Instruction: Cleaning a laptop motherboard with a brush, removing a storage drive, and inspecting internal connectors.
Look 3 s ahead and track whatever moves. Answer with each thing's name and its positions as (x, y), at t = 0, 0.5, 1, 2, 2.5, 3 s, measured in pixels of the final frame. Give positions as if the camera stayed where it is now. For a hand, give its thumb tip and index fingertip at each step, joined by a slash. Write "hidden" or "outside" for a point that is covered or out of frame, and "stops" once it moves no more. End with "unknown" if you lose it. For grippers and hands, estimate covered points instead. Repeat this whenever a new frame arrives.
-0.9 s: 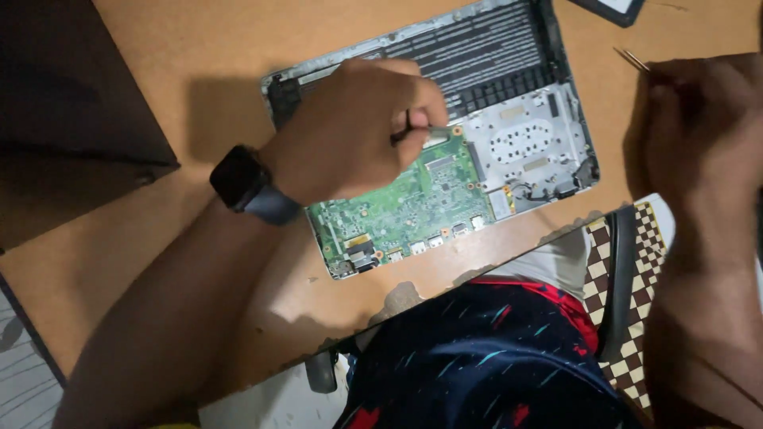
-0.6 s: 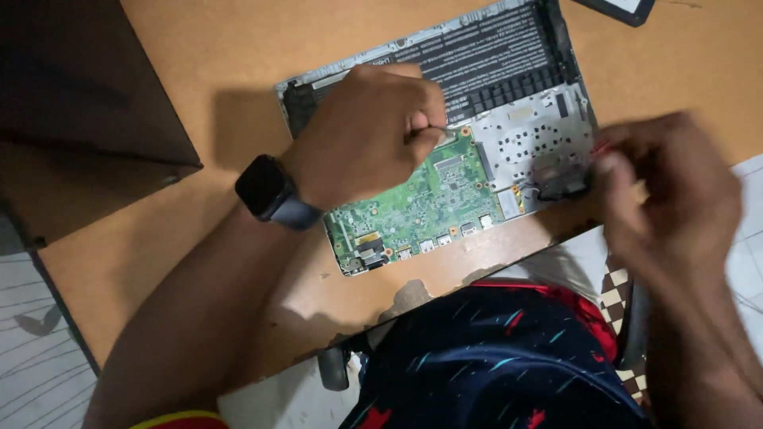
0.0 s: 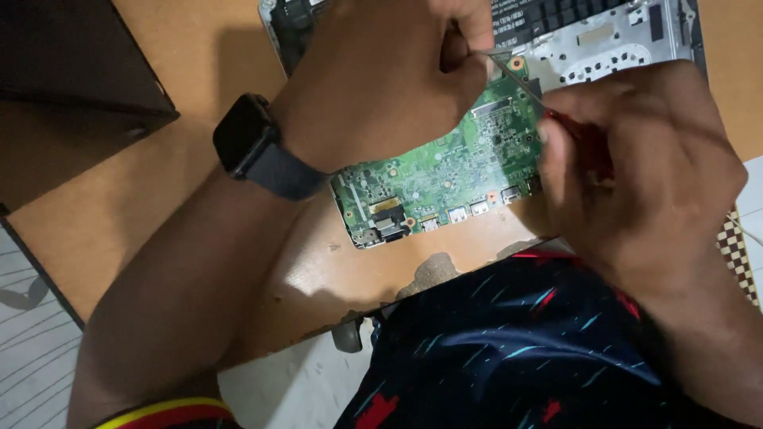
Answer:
red-handled screwdriver: (558, 118) (559, 110) (558, 105) (595, 86) (627, 80) (619, 54)
metal tweezers: (470, 55) (472, 47) (464, 36) (466, 39) (453, 67) (450, 69)
left hand: (477, 56)/(463, 72) (473, 48)/(463, 60) (471, 37)/(469, 52) (472, 34)/(435, 54) (485, 47)/(462, 69) (487, 74)/(498, 72)
right hand: (541, 123)/(563, 99) (545, 108)/(563, 90) (543, 111)/(563, 77) (594, 82)/(597, 71) (623, 82)/(636, 55) (656, 27)/(624, 33)

